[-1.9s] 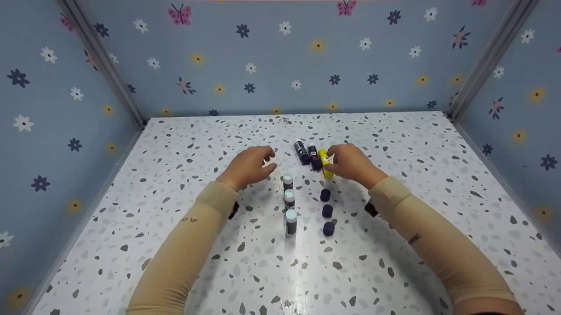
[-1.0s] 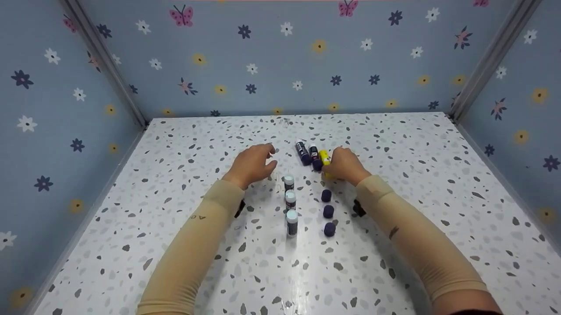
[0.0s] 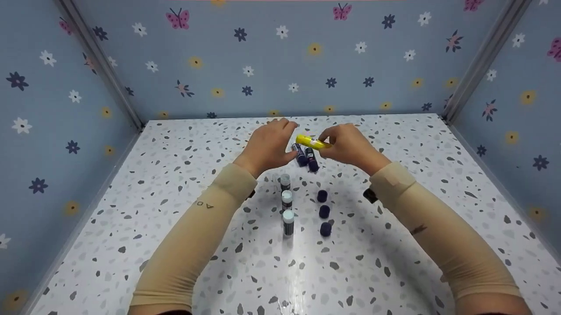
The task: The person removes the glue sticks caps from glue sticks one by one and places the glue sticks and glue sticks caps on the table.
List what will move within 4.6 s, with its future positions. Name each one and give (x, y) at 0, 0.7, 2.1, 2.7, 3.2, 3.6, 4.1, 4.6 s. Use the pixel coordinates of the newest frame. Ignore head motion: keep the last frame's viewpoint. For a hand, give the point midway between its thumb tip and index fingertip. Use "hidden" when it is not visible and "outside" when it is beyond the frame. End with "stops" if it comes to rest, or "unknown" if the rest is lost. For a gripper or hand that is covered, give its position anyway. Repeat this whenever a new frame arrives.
yellow glue stick: (307, 141) (302, 152) (298, 153) (290, 149) (282, 148) (274, 143) (269, 141) (269, 144)
yellow cap: (323, 146) (318, 152) (310, 152) (323, 150) (328, 151) (324, 160) (324, 174) (322, 181)
left hand: (290, 136) (289, 146) (288, 149) (276, 147) (271, 148) (269, 146) stops
right hand: (313, 143) (303, 149) (298, 154) (313, 152) (318, 154) (318, 157) (316, 172) (314, 180)

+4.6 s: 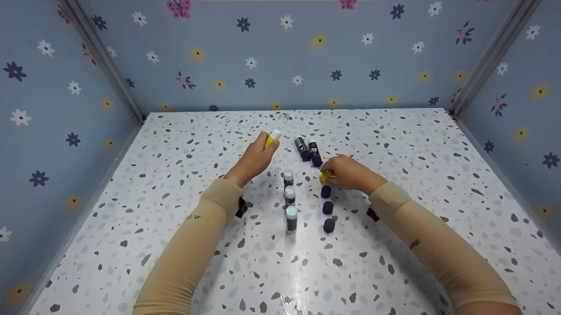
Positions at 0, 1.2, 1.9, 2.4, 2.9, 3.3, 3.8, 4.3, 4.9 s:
yellow glue stick: (272, 138) (285, 157) (288, 163) stops
black glue stick with red logo: (314, 151) (314, 151) (314, 151) (314, 151) (314, 151) (314, 150) (314, 150) (327, 133) (320, 121)
dark blue cap: (316, 162) (316, 162) (316, 162) (316, 162) (316, 162) (317, 162) (317, 163) (331, 147) (332, 129)
left hand: (270, 139) (281, 156) (284, 162) (277, 164) (260, 160) (258, 160) (257, 156) (257, 132) (281, 117)
right hand: (317, 175) (318, 177) (315, 176) (316, 162) (312, 152) (310, 156) (311, 155) (324, 142) (325, 130)

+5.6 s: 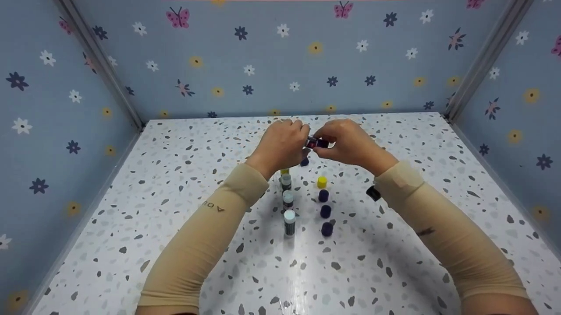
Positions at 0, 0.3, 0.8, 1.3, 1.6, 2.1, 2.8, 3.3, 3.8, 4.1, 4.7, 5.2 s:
black glue stick with red logo: (310, 142) (309, 144) (304, 144) (302, 144) (302, 146) (302, 148) (267, 142) (272, 145) (268, 139) (264, 136) (261, 140) (262, 141)
dark blue cap: (323, 144) (319, 145) (315, 145) (314, 143) (314, 145) (314, 147) (344, 143) (338, 145) (332, 139) (327, 144) (323, 157) (321, 166)
left hand: (296, 137) (295, 139) (289, 141) (288, 144) (289, 146) (290, 148) (255, 144) (258, 145) (258, 143) (262, 141) stops
right hand: (307, 142) (303, 144) (302, 145) (302, 147) (303, 148) (302, 151) (330, 147) (327, 147) (323, 139) (320, 144) (315, 156) (315, 164)

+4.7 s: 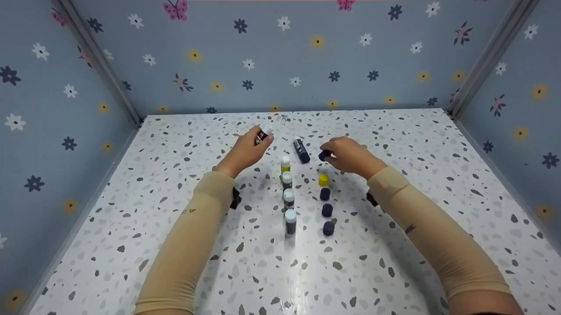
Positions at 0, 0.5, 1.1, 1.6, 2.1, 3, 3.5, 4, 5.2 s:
black glue stick with red logo: (261, 136) (262, 138) (268, 140) (274, 146) (281, 146) (285, 152) stops
dark blue cap: (305, 158) (305, 158) (305, 158) (305, 158) (305, 158) (305, 158) (305, 158) (304, 158) (308, 146)
left hand: (263, 136) (263, 137) (268, 139) (273, 143) (277, 147) (278, 150) (264, 151) (253, 155) (249, 147)
right hand: (316, 154) (316, 162) (316, 163) (315, 163) (315, 163) (315, 162) (310, 150) (302, 156) (303, 146)

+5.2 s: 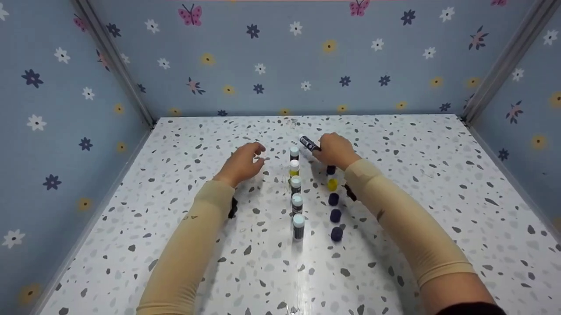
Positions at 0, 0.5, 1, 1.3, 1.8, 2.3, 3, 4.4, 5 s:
dark blue glue stick: (308, 143) (313, 126) (314, 129) (317, 137) (317, 143) (316, 143) (314, 143) (284, 129) (274, 125)
dark blue cap: (317, 151) (329, 132) (333, 132) (330, 138) (328, 143) (327, 143) (324, 143) (336, 137) (337, 131)
left hand: (258, 150) (269, 126) (298, 129) (305, 129) (304, 134) (302, 136) (299, 139) (276, 134) (276, 131)
right hand: (313, 151) (324, 134) (324, 133) (322, 138) (319, 142) (315, 141) (312, 145) (325, 136) (329, 127)

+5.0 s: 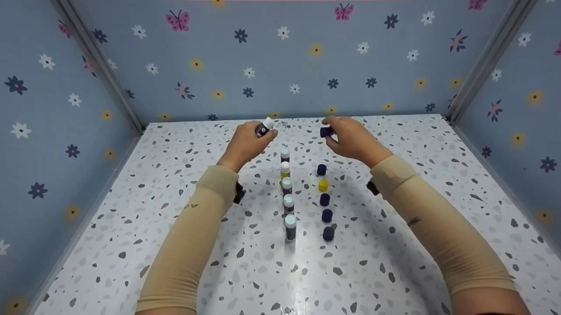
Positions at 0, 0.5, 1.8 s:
dark blue cap: (326, 132) (323, 140) (321, 157)
right hand: (318, 128) (314, 137) (314, 154)

